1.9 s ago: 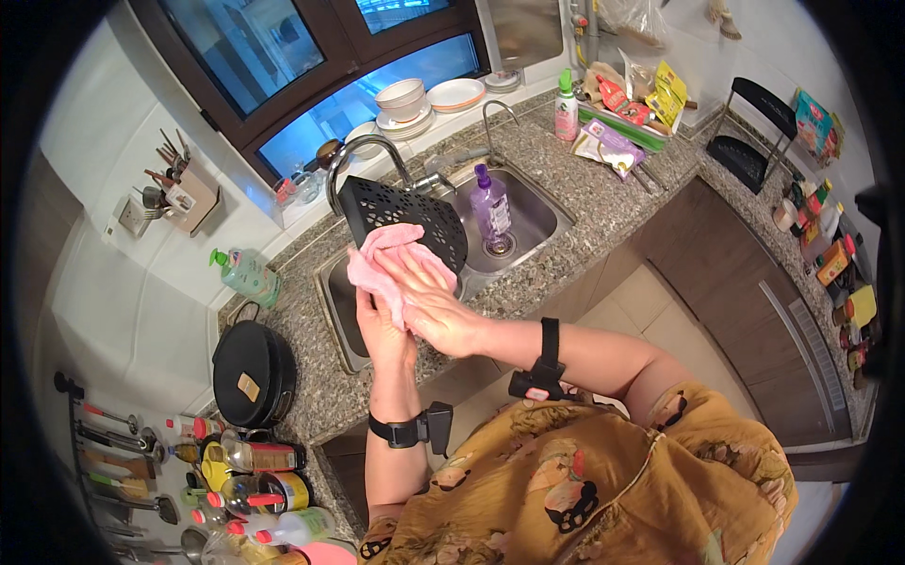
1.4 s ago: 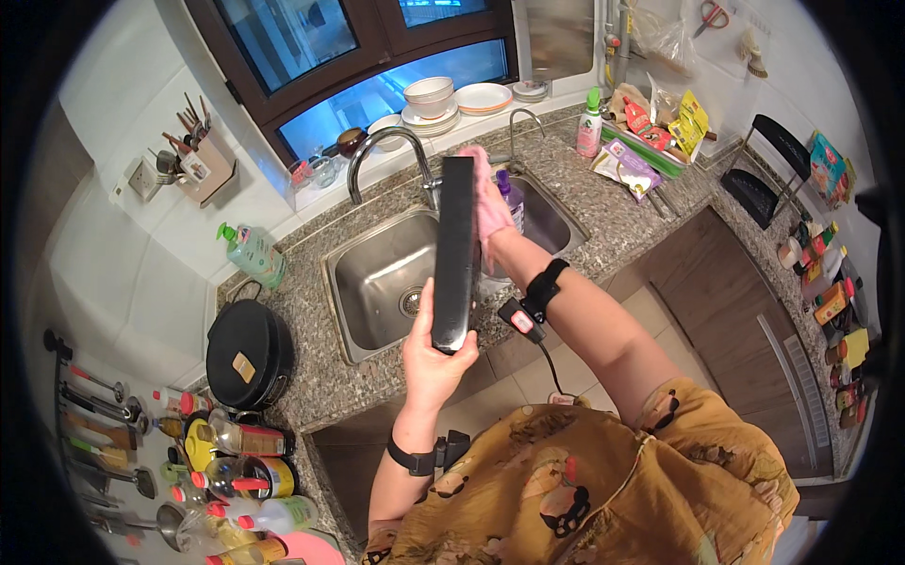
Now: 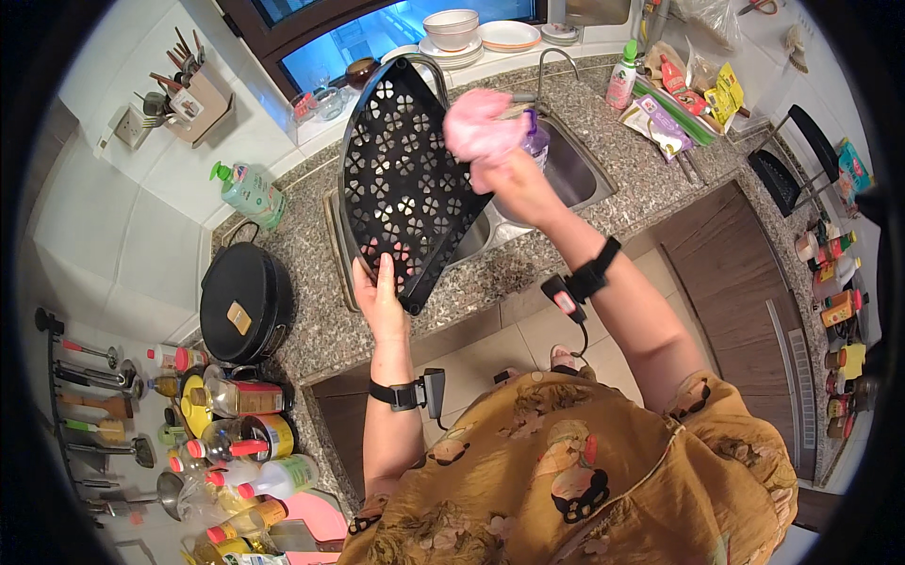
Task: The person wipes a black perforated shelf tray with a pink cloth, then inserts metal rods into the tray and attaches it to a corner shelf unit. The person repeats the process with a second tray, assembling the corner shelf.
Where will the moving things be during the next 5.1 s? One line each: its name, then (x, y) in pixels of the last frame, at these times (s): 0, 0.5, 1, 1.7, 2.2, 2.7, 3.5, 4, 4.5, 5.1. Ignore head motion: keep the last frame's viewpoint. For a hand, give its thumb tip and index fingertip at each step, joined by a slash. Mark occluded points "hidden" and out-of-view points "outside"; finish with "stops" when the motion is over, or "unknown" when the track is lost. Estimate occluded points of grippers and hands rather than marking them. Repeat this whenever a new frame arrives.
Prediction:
black perforated shelf tray: (404, 184) (395, 178) (391, 229) (422, 246) (409, 190) (422, 221) (401, 176) (420, 221) (379, 195) (386, 203)
pink cloth: (482, 130) (405, 267) (449, 193) (409, 179) (380, 274) (422, 163) (391, 283) (414, 127) (433, 201) (383, 191)
left hand: (383, 256)/(380, 245) (372, 262)/(370, 256) (381, 287)/(353, 265) (398, 274)/(364, 247) (367, 260)/(343, 240) (374, 274)/(339, 242) (366, 250)/(335, 233) (381, 267)/(346, 234) (352, 262)/(310, 237) (382, 280)/(354, 238)
right hand: (485, 170)/(476, 164) (421, 309)/(406, 291) (443, 166)/(436, 161) (403, 181)/(410, 151) (393, 291)/(378, 265) (435, 167)/(433, 156) (396, 291)/(390, 284) (426, 146)/(426, 134) (441, 216)/(440, 212) (382, 189)/(377, 181)

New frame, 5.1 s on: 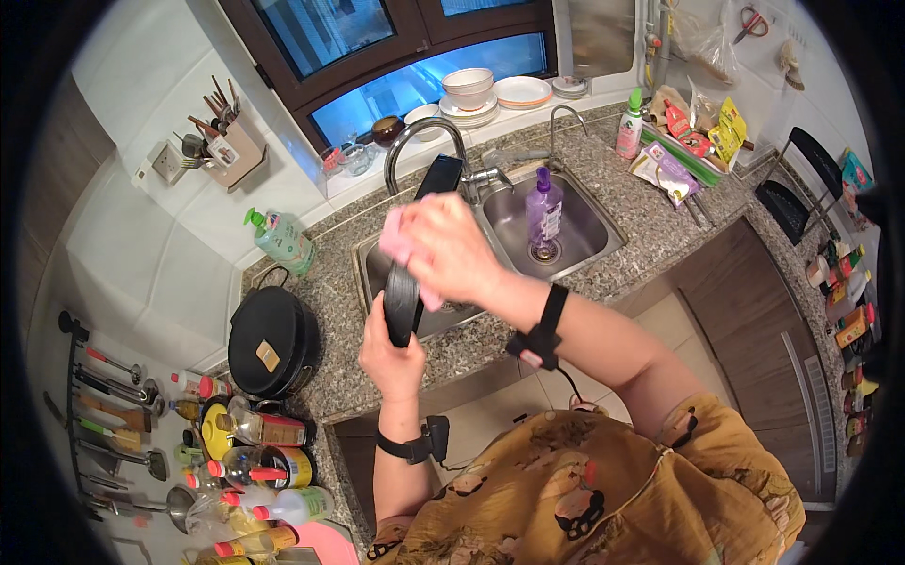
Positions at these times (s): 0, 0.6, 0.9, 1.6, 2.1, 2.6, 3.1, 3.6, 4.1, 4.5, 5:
black perforated shelf tray: (410, 261) (409, 211) (425, 267) (417, 273) (329, 321) (379, 282) (454, 279) (489, 216) (420, 266) (412, 245) (440, 240)
pink cloth: (407, 251) (379, 266) (450, 196) (468, 198) (382, 263) (450, 247) (493, 230) (413, 281) (492, 220) (502, 231) (459, 272)
left hand: (405, 330)/(381, 291) (392, 312)/(372, 291) (407, 325)/(389, 283) (399, 307)/(367, 291) (383, 286)/(366, 279) (429, 303)/(437, 280) (356, 312)/(361, 285) (378, 286)/(369, 266) (356, 324)/(349, 297) (353, 319)/(343, 295) (410, 301)/(378, 276)
right hand: (407, 250)/(402, 242) (378, 300)/(367, 287) (440, 193)/(449, 168) (462, 190)/(454, 187) (387, 295)/(378, 264) (435, 249)/(438, 246) (483, 221)/(469, 222) (406, 290)/(400, 263) (495, 227)/(481, 195) (509, 199)/(489, 208) (455, 206)/(438, 224)

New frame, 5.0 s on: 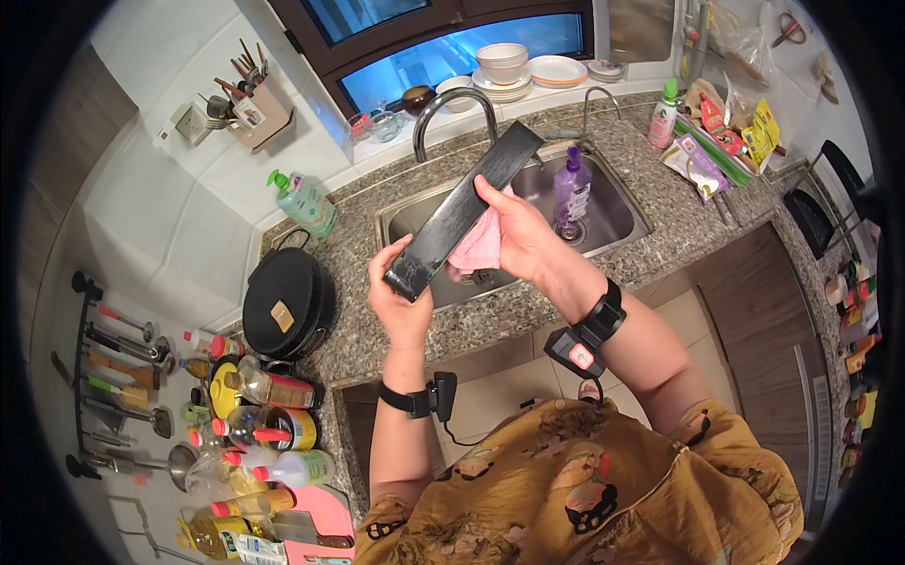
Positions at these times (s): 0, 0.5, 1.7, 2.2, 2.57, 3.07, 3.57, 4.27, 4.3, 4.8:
black perforated shelf tray: (462, 209) (446, 205) (398, 213) (409, 211) (388, 249) (371, 227) (381, 221) (423, 221) (433, 220) (423, 216)
pink cloth: (479, 243) (472, 274) (526, 267) (540, 205) (511, 188) (420, 195) (456, 275) (415, 190) (406, 200) (420, 173)
left hand: (428, 270)/(397, 241) (413, 254)/(390, 239) (387, 279)/(375, 273) (391, 269)/(387, 256) (361, 256)/(350, 243) (406, 279)/(384, 262) (414, 274)/(411, 266) (460, 296)/(452, 271) (459, 296)/(449, 271) (452, 289)/(423, 262)
right hand: (480, 176)/(462, 193) (463, 243)/(452, 241) (505, 259)/(517, 223) (539, 211)/(525, 179) (516, 189)/(499, 155) (435, 219)/(408, 207) (440, 269)/(421, 268) (411, 207)/(390, 192) (402, 219)/(381, 206) (411, 207)/(401, 165)

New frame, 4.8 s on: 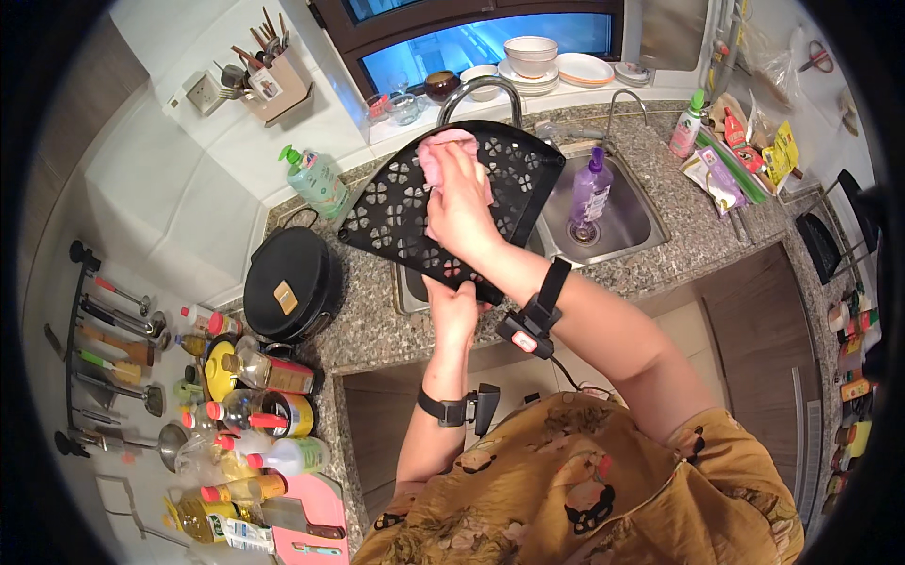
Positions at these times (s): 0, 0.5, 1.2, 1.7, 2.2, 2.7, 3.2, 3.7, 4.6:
black perforated shelf tray: (445, 205) (451, 200) (418, 201) (490, 223) (432, 210) (421, 213) (472, 231) (470, 243) (464, 245)
pink cloth: (450, 160) (410, 214) (455, 245) (397, 240) (450, 266) (463, 268) (403, 236) (376, 233) (405, 257)
left hand: (470, 283)/(441, 252) (451, 282)/(431, 257) (441, 281)/(430, 258) (480, 295)/(473, 279) (450, 289)/(446, 268) (407, 274)/(440, 268) (451, 300)/(429, 270) (441, 309)/(375, 270) (426, 322)/(375, 278)
right hand: (437, 194)/(431, 149) (412, 254)/(391, 245) (453, 262)/(453, 257) (408, 268)/(369, 233) (448, 298)/(436, 285) (455, 314)/(449, 299) (411, 249)/(388, 215) (392, 268)/(374, 224) (389, 238)/(378, 211)

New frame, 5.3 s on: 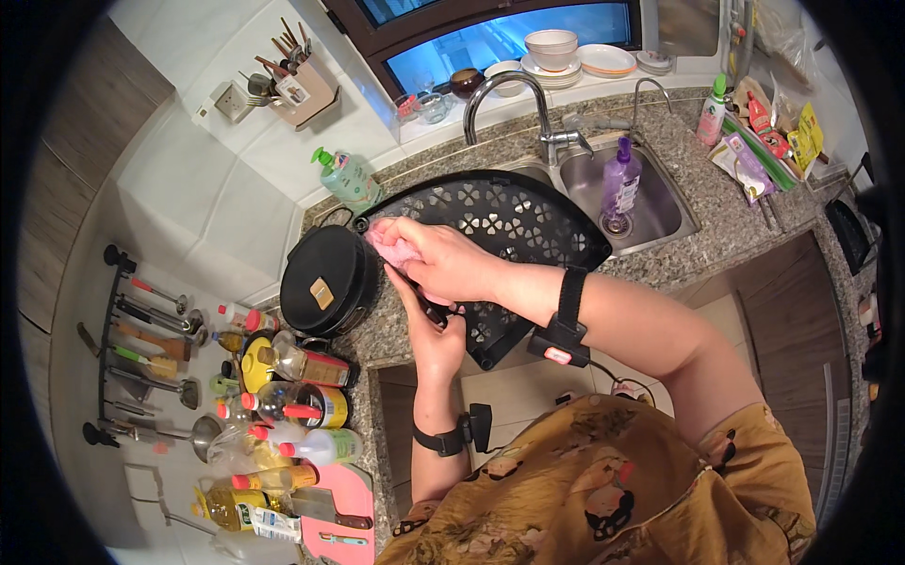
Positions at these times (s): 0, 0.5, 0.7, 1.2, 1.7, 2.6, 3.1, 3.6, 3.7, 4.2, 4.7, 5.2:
black perforated shelf tray: (488, 243) (469, 234) (415, 234) (409, 237) (418, 232) (453, 213) (426, 230) (618, 186) (642, 197) (709, 213) (719, 218) (713, 204)
pink cloth: (392, 244) (392, 249) (457, 257) (580, 170) (525, 201) (524, 266) (701, 195) (736, 219) (736, 219) hidden hidden hidden
left hand: (455, 315)/(391, 267) (433, 306)/(368, 256) (400, 294)/(333, 254) (386, 298)/(337, 272) (403, 294)/(350, 267) (424, 263)/(382, 245) (410, 287)/(412, 281) (593, 234)/(597, 232) (620, 231)/(626, 227) (686, 217)/(687, 217) (702, 199)/(690, 194) (695, 186)/(683, 178)
right hand: (405, 257)/(382, 233) (410, 263)/(397, 256) (454, 234)/(444, 234) (586, 149)/(573, 138) (541, 224)/(525, 211) (508, 255)/(511, 251) (708, 186)/(711, 187) (776, 316)/(774, 304) (790, 341)/(788, 330) (796, 342)/(794, 335) (773, 238)/(780, 225) (764, 230)/(769, 215)

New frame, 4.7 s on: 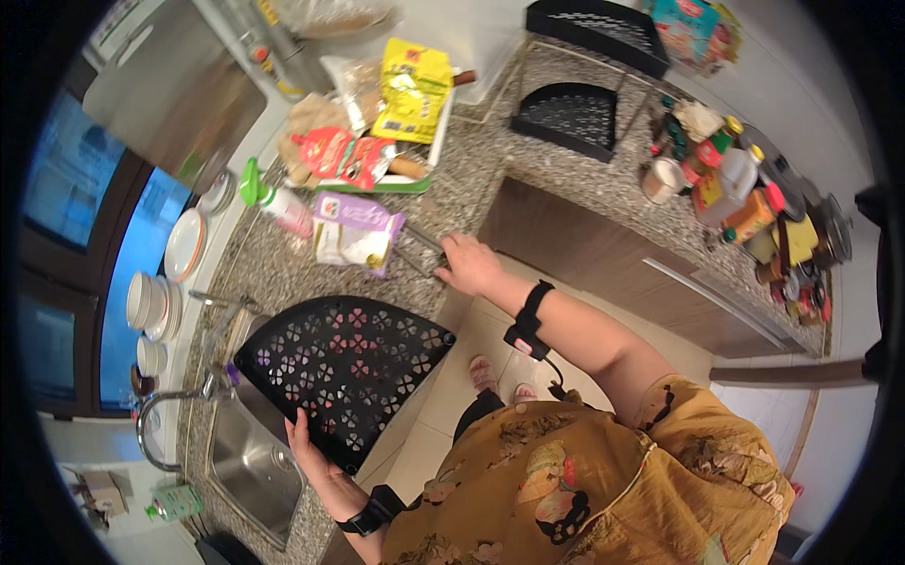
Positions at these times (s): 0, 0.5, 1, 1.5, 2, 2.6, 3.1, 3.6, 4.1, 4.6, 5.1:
black perforated shelf tray: (344, 370) (330, 366) (346, 356) (376, 312) (352, 310) (355, 357) (346, 361) (340, 349) stops
bunch of metal rods: (420, 247) (411, 239) (451, 224) (598, 171) (618, 177) (613, 171) (600, 190) (591, 166) (721, 99) outside outside
left hand: (299, 407)/(295, 392) (286, 398)/(278, 386) (309, 390)/(306, 379) (348, 341)/(344, 336) (323, 343)/(329, 342) (328, 395)/(331, 393) (328, 386)/(313, 393) (627, 235)/(622, 197) (620, 160)/(620, 134) (545, 63)/(537, 44) (535, 32)/(519, 15)
right hand: (442, 274)/(444, 242) (432, 262)/(429, 232) (499, 255)/(503, 246) (638, 246)/(621, 249) (650, 243)/(633, 243) (650, 237)/(635, 236) (649, 246)/(634, 245) (644, 251)/(621, 242) (679, 164)/(669, 146) outside outside

